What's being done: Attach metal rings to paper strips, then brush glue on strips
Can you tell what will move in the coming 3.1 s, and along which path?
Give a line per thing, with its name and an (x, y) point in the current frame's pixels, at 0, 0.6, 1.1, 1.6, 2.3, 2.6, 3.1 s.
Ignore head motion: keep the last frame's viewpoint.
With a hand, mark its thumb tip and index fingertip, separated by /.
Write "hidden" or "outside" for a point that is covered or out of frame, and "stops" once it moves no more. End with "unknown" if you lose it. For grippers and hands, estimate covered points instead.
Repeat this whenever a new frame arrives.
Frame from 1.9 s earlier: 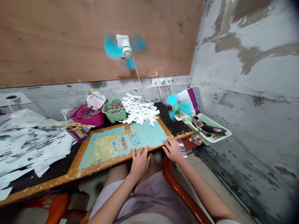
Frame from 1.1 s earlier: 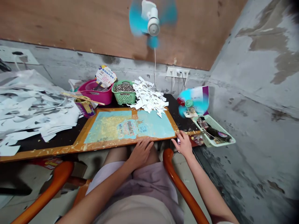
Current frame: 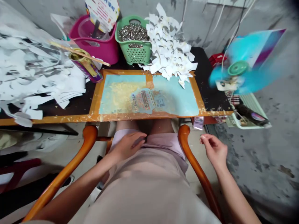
left hand: (143, 142)/(147, 137) (122, 140)/(126, 138) (93, 90)/(116, 91) (107, 87)/(116, 83) (58, 86)/(73, 93) (35, 119)/(50, 135) (57, 120)/(52, 123)
right hand: (203, 138)/(201, 141) (173, 127)/(178, 140) (124, 88)/(123, 82) (132, 65)/(130, 76) (125, 89)/(116, 94) (138, 94)/(133, 99) (124, 73)/(126, 73)

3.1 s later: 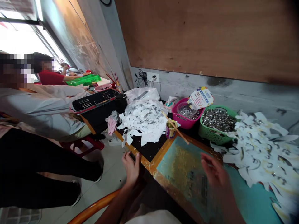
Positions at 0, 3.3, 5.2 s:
small purple glue can with yellow-crusted rim: (171, 129) (195, 153) (187, 136)
long wooden glue brush: (176, 129) outside hidden
left hand: (137, 154)/(133, 152) (196, 164)/(194, 136) (187, 143)/(181, 127)
right hand: (202, 161)/(201, 155) outside/(254, 220) outside

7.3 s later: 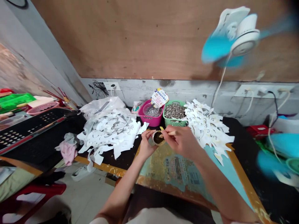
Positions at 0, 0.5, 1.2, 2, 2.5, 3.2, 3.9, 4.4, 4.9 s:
small purple glue can with yellow-crusted rim: (157, 138) (155, 140) (154, 139) (157, 130) (158, 132) (159, 134) stops
long wooden glue brush: (167, 134) (165, 139) (179, 137) (199, 121) (196, 111) (190, 125) (226, 154) (229, 164) (210, 165)
white notched curved paper strip: hidden hidden hidden hidden hidden (132, 136) (174, 157) (185, 149) (171, 156)
left hand: (158, 144)/(150, 133) (157, 145)/(148, 135) (156, 144)/(146, 135) (161, 139)/(151, 128) unknown
right hand: (164, 132)/(170, 141) (162, 137)/(166, 145) (178, 134)/(178, 143) (217, 118)/(210, 125) (220, 110)/(212, 119) (208, 125)/(203, 131) (253, 159)/(245, 165) (261, 173)/(254, 179) (239, 171)/(232, 177)

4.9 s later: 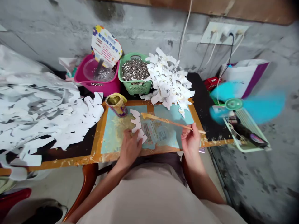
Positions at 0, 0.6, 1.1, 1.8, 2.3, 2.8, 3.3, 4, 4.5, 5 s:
long wooden glue brush: (173, 123) (170, 131) (163, 139) (168, 124) (165, 118) (163, 114) (168, 119) (171, 118) (171, 121) (170, 116)
white notched curved paper strip: (138, 125) (139, 131) stops
left hand: (140, 139)/(139, 131) (140, 136)/(136, 122) (141, 142)/(134, 122) stops
right hand: (195, 122)/(189, 128) (184, 129)/(180, 133) (167, 138)/(167, 138) (171, 125)/(172, 123) (168, 114)/(171, 114) (167, 110)/(168, 111) (167, 113)/(169, 115) (173, 114)/(174, 116) (172, 116)/(173, 117) (174, 113)/(174, 114)

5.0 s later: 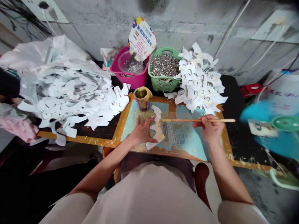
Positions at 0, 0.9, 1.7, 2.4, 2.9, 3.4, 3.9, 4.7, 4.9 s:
long wooden glue brush: (197, 121) (197, 133) (202, 133) (196, 138) (199, 119) (190, 124) (213, 92) (157, 85) (153, 95)
left hand: (158, 142)/(155, 118) (158, 142)/(155, 118) (158, 142)/(155, 118) (158, 142)/(155, 118) (158, 142)/(155, 118) (158, 142)/(156, 119) (159, 142)/(157, 119) (145, 108)/(139, 97) (145, 107)/(139, 96)
right hand: (202, 118)/(201, 120) (203, 129)/(203, 131) (220, 130)/(217, 131) (202, 134)/(200, 136) (213, 121)/(209, 122) (190, 121)/(187, 122) (217, 88)/(215, 94) (144, 88)/(149, 97) (144, 93)/(150, 103)

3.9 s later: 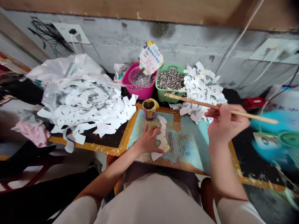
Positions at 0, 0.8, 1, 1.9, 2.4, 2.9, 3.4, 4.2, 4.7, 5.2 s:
long wooden glue brush: (219, 108) (166, 99) (163, 108) (201, 126) (207, 129) (231, 125) (195, 136) (197, 133) (195, 127) (194, 123)
left hand: (164, 152)/(163, 128) (152, 118)/(146, 107) (152, 117)/(147, 106) (152, 114)/(142, 102) (148, 121)/(144, 113) (156, 130)/(158, 125) (163, 146)/(161, 133) (157, 136)/(160, 129) stops
right hand: (222, 105)/(221, 109) (156, 101)/(158, 109) (156, 106)/(159, 115) (222, 121)/(219, 126) (219, 134)/(219, 136) (251, 139)/(246, 136) (196, 135)/(193, 135) (195, 132)/(192, 134) (194, 124)/(192, 126) (192, 121)/(190, 122)

